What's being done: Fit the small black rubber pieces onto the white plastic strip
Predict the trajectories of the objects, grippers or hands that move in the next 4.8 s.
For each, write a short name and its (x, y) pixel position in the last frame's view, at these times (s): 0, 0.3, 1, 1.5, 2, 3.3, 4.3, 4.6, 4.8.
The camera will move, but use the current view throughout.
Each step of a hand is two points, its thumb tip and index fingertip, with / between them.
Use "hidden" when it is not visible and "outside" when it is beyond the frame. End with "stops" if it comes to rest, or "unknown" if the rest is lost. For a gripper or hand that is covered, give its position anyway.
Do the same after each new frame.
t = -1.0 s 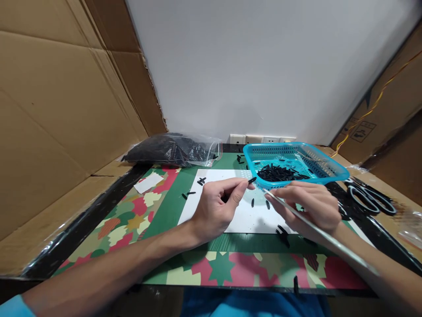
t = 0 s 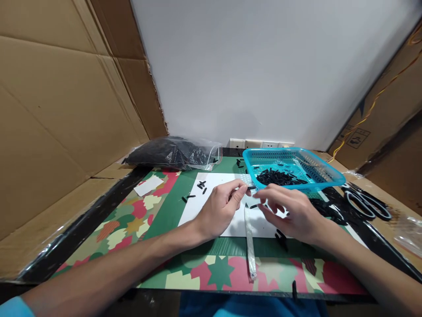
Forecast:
small black rubber piece: (251, 188) (255, 193) (273, 173) (256, 196) (257, 196) (258, 195) (258, 203) stops
handful of black rubber pieces: (227, 205) (227, 207) (228, 213) hidden hidden hidden hidden hidden hidden
left hand: (250, 186)/(248, 200) (253, 192)/(253, 204) (245, 180)/(253, 196) (257, 192)/(253, 208) (254, 190)/(253, 207) (260, 202)/(252, 196) (255, 210)/(257, 212) (251, 211)/(257, 214) (251, 209)/(256, 210)
right hand: (262, 205)/(253, 202) (262, 197)/(258, 197) (275, 175)/(277, 179) (261, 195)/(258, 201) (264, 196)/(260, 201) (264, 199)/(260, 201) (263, 206)/(261, 207) stops

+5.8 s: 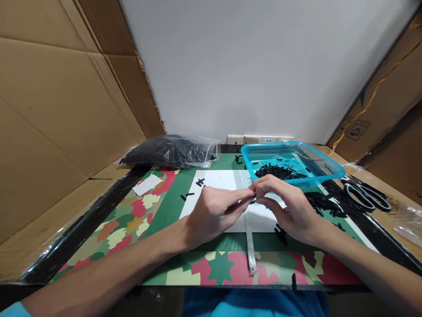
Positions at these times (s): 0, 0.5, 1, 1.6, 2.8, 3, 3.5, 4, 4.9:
small black rubber piece: (254, 198) (254, 188) (256, 193) (255, 194) (257, 197) (257, 198) (255, 198) (256, 202) (255, 194)
handful of black rubber pieces: hidden hidden (224, 200) (224, 202) (225, 207) (225, 207) (228, 208) (230, 210) (223, 202)
left hand: (250, 200)/(257, 200) (256, 191)/(254, 190) (253, 196)/(254, 196) (251, 198)/(252, 200) (253, 203)/(253, 205) (253, 203)/(253, 203) (253, 202)/(255, 203) (253, 207)/(253, 213) (252, 199)/(254, 197)
right hand: (261, 195)/(259, 204) (268, 186)/(263, 189) (263, 196)/(261, 198) (262, 200)/(257, 199) (258, 201)/(259, 199) (259, 202)/(259, 199) (259, 202)/(257, 204) (262, 196)/(260, 207) (263, 196)/(261, 198)

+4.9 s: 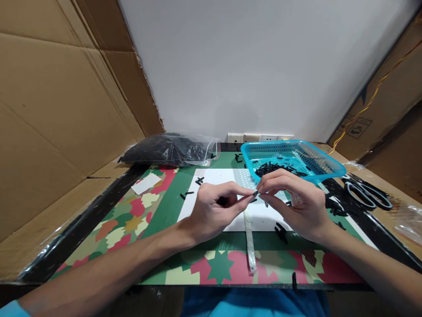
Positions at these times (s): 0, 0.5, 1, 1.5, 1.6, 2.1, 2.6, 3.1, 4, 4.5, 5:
small black rubber piece: (255, 193) (257, 193) (265, 177) hidden hidden hidden hidden hidden hidden hidden hidden
small black rubber piece: hidden hidden hidden hidden hidden (234, 213) (251, 196) (254, 194) (252, 191) (252, 192) (256, 193)
handful of black rubber pieces: (223, 202) (222, 201) (222, 196) (229, 216) (229, 218) (230, 217) (230, 216) hidden hidden hidden hidden
left hand: (252, 198)/(254, 196) (251, 200)/(254, 196) (254, 189)/(252, 197) (238, 171)/(256, 185) (237, 170)/(254, 183) (235, 172)/(251, 197) (250, 190)/(243, 211) (252, 188)/(243, 206) (250, 188)/(246, 200) (250, 189)/(248, 198) (252, 192)/(253, 198)
right hand: (263, 195)/(261, 197) (265, 193)/(266, 196) (271, 179)/(269, 179) (249, 206)/(238, 204) (243, 213)/(233, 208) (241, 212)/(240, 218) (261, 199)/(256, 201) (262, 196)/(258, 195) (260, 195)/(255, 194) (260, 197)/(256, 196) (263, 196)/(259, 197)

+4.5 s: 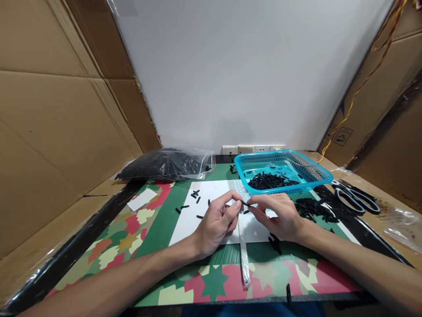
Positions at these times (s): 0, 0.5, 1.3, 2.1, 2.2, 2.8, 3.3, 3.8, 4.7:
small black rubber piece: hidden hidden hidden (242, 218) (244, 211) (246, 204) (246, 208) (245, 204) (247, 202)
handful of black rubber pieces: hidden hidden (231, 238) (227, 233) (224, 232) (226, 230) (229, 228) (231, 221) (228, 222)
left hand: (242, 200)/(242, 210) (244, 203)/(247, 209) (239, 193)/(253, 199) (248, 196)/(249, 215) (248, 198)/(243, 224) (246, 199)/(239, 216) stops
right hand: (253, 208)/(248, 207) (255, 206)/(251, 207) (240, 235)/(236, 236) (247, 219)/(244, 221) (252, 213)/(249, 215) (254, 205)/(250, 205) (247, 209)/(250, 209) (250, 208)/(248, 206) (250, 204)/(251, 205)

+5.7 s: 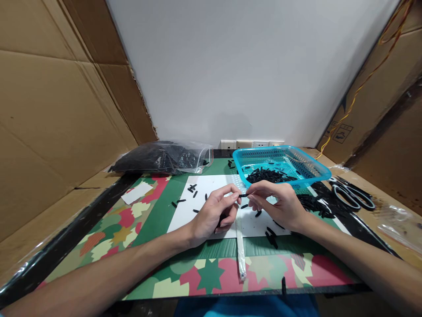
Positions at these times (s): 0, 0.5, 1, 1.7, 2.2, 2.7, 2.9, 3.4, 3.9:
small black rubber piece: (243, 195) (255, 175) hidden hidden hidden hidden hidden hidden hidden
left hand: (239, 191)/(239, 203) (234, 184)/(248, 197) (239, 187)/(248, 196) (242, 192)/(239, 208) (241, 194)/(236, 209) (240, 193)/(237, 206) stops
right hand: (251, 196)/(248, 197) (261, 178)/(256, 177) (230, 229)/(229, 228) (250, 199)/(248, 201) stops

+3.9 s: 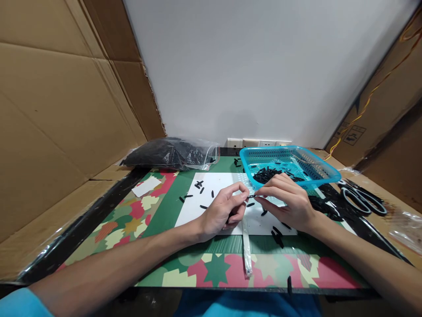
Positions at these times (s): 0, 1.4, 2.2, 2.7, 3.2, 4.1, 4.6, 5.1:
left hand: (250, 192)/(245, 200) (244, 181)/(256, 193) (250, 190)/(245, 208) (249, 189)/(242, 210) (249, 191)/(245, 210) (248, 194)/(241, 215) (248, 193)/(240, 216) (251, 194)/(238, 213)
right hand: (257, 195)/(257, 197) (237, 220)/(239, 224) (255, 199)/(251, 199) (257, 198)/(251, 195) (256, 201)/(252, 197) (257, 200)/(252, 202) (256, 201)/(255, 207) (256, 203)/(254, 208)

